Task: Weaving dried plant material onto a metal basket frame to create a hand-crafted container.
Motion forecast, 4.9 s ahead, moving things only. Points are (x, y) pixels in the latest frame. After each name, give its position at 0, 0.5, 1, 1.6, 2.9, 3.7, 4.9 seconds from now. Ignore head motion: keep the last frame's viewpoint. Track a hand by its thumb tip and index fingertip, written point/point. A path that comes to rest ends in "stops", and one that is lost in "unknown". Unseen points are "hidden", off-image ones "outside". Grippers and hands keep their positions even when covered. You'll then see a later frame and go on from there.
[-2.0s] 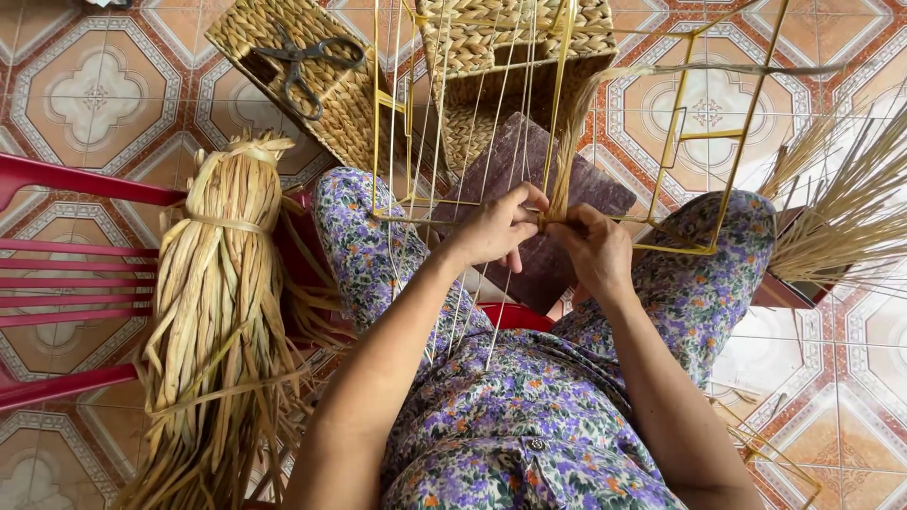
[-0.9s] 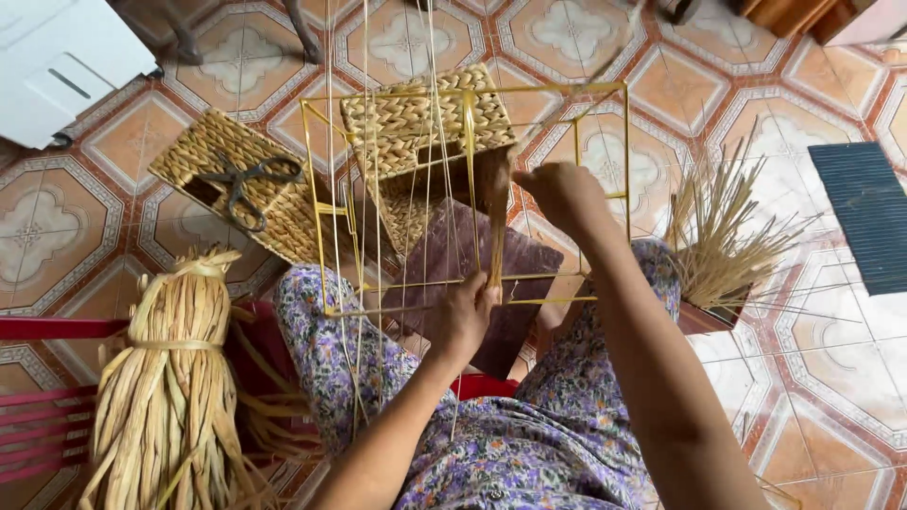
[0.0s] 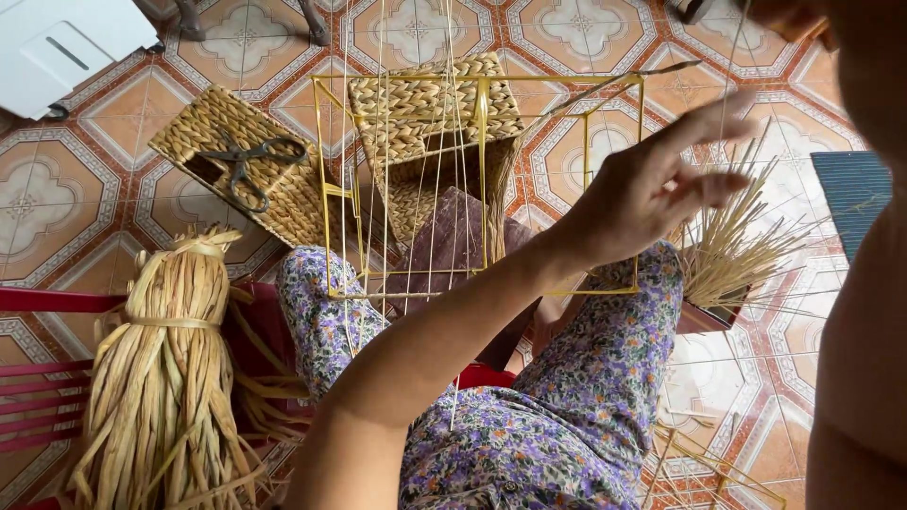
yellow metal basket frame: (482, 184) (482, 184) (502, 163) (498, 165) (497, 177) (501, 174) (506, 172)
flat dried water hyacinth strand: (546, 116) (546, 116) (546, 116) (515, 169) (508, 191) (514, 203) (542, 307)
thin pale stick: (731, 71) hidden hidden (552, 196) (531, 317) (510, 266) (502, 213)
left hand: (732, 179)/(732, 112) (491, 14)/(510, 36) (505, 288)/(501, 269) (512, 280)/(512, 280) (508, 277)/(509, 255) (511, 276)/(503, 226) (520, 298)/(523, 279)

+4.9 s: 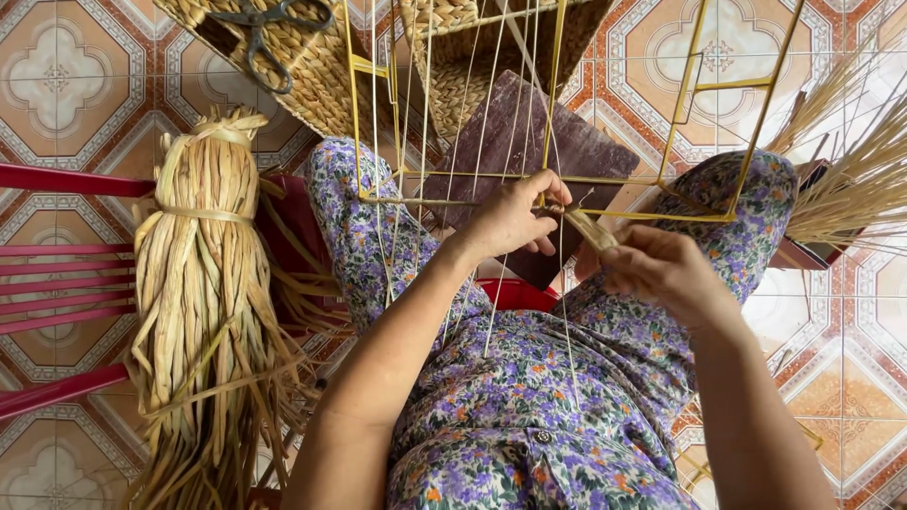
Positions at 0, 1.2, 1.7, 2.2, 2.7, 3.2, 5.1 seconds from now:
yellow metal basket frame: (556, 64) (541, 66) (539, 73) (541, 86) (540, 88) (546, 70) (568, 62)
flat dried water hyacinth strand: (602, 244) (577, 231) (655, 274) (661, 234) (660, 237) (669, 82) (574, 148)
thin pale stick: (546, 120) (549, 116) (549, 221) (553, 203) (552, 205) (526, 115) (540, 270)
left hand: (558, 224)/(563, 202) (564, 191)/(554, 214) (561, 182)/(548, 185) (554, 152)/(560, 145) (572, 172)/(561, 161) (570, 223)/(568, 198) unknown
right hand: (613, 249)/(603, 256) (578, 226)/(570, 227) (657, 248)/(635, 259) (674, 234)/(647, 240) (676, 235)/(648, 243) (718, 64)/(682, 77) outside

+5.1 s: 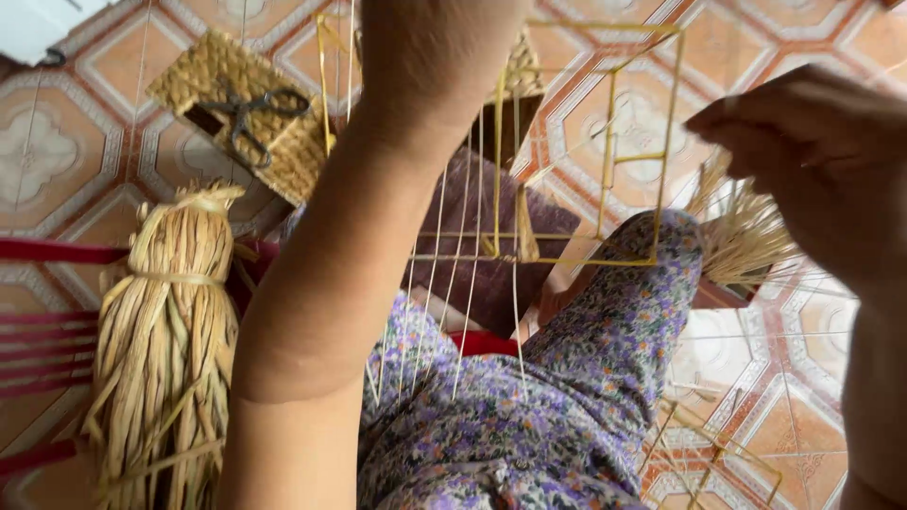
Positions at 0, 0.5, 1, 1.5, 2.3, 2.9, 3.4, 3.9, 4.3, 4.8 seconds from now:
yellow metal basket frame: (499, 142) (488, 140) (488, 143) (486, 145) (485, 170) (483, 152) (483, 147) (487, 139) (483, 145) (483, 146)
flat dried water hyacinth strand: (524, 213) (524, 213) (516, 202) (510, 183) (510, 185) (515, 200) (543, 205) (571, 261) (579, 177) (544, 236)
thin pale stick: hidden hidden hidden (539, 188) (530, 280) (531, 217) (528, 211) (501, 177) stops

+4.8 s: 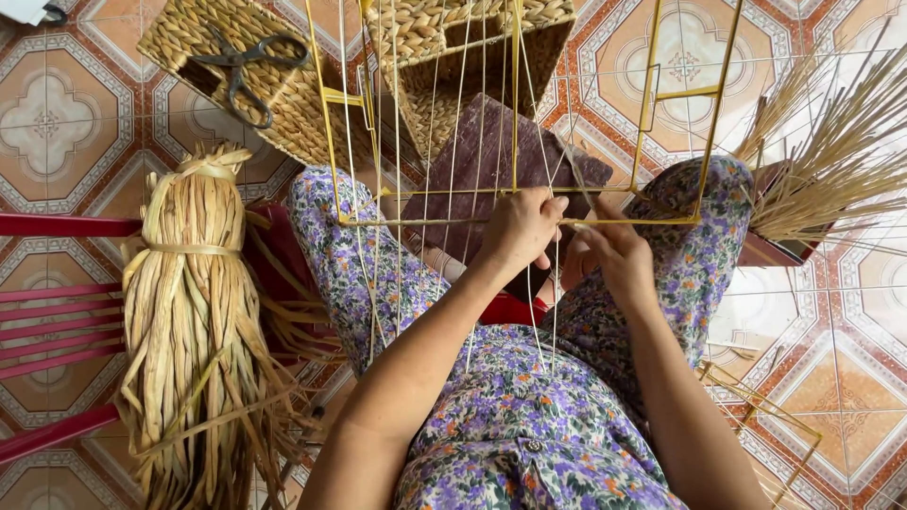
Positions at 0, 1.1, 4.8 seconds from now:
yellow metal basket frame: (516, 85) (501, 78) (529, 50)
flat dried water hyacinth strand: (584, 191) (577, 98) (580, 124)
thin pale stick: (539, 120) (542, 89) (560, 142)
left hand: (563, 200)/(556, 219) (560, 201)/(556, 216) (561, 173)/(562, 160)
right hand: (586, 234)/(581, 228) (674, 97)/(673, 75) unknown

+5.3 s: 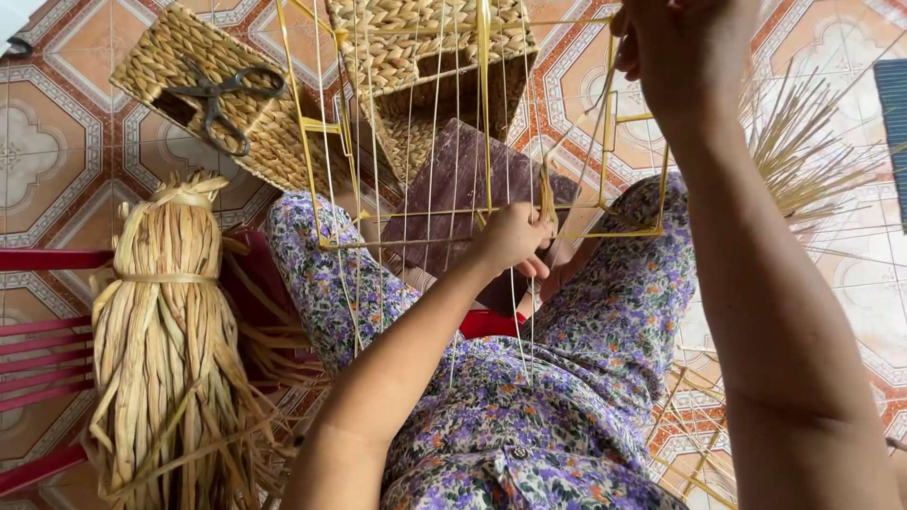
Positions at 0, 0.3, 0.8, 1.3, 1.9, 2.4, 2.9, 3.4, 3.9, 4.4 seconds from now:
yellow metal basket frame: (485, 106) (490, 104) (494, 118) (493, 124) (492, 122) (492, 112) (491, 107) (496, 102) (489, 99) (496, 98)
flat dried water hyacinth strand: (547, 156) (541, 139) (541, 132) (530, 171) (533, 173) (528, 168) (540, 185) (636, 181) (629, 136) (607, 252)
thin pale stick: (607, 92) (588, 115) (569, 182) (562, 187) (561, 199) (563, 179) (556, 160) (561, 143) stops
left hand: (551, 226)/(542, 233) (553, 221)/(547, 226) (551, 218)/(550, 218) (553, 216)/(550, 220) (550, 215)/(546, 217) (546, 215)/(547, 208) (554, 212)/(557, 219) (573, 231)/(560, 224) (558, 222)/(548, 234) (551, 220)/(548, 218)
right hand: outside/(625, 9) (602, 23)/(599, 42) (560, 173)/(563, 184) (606, 211)/(604, 213) (558, 286)/(552, 298) (562, 250)/(556, 228) (572, 234)/(564, 234) (680, 199)/(646, 200) (575, 250)/(578, 212) (622, 259)/(613, 271)

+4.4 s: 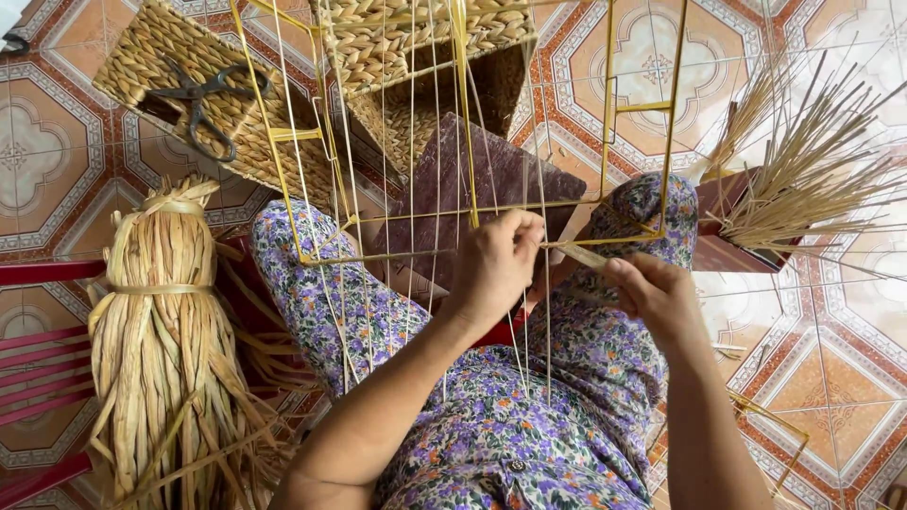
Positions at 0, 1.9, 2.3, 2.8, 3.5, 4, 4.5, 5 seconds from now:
yellow metal basket frame: (468, 111) (454, 110) (454, 110) (454, 110) (454, 110) (461, 108) (460, 116) (463, 131)
flat dried water hyacinth strand: (595, 262) hidden (596, 161) (596, 161) (596, 161) (617, 157) (558, 205) (610, 161)
thin pale stick: hidden outside outside outside (541, 135) (556, 207) (563, 239) (559, 278)
left hand: (538, 227)/(535, 225) outside outside (521, 2)/outside outside (560, 229)/(538, 198) (552, 222)/(554, 220) (558, 221)/(555, 222)

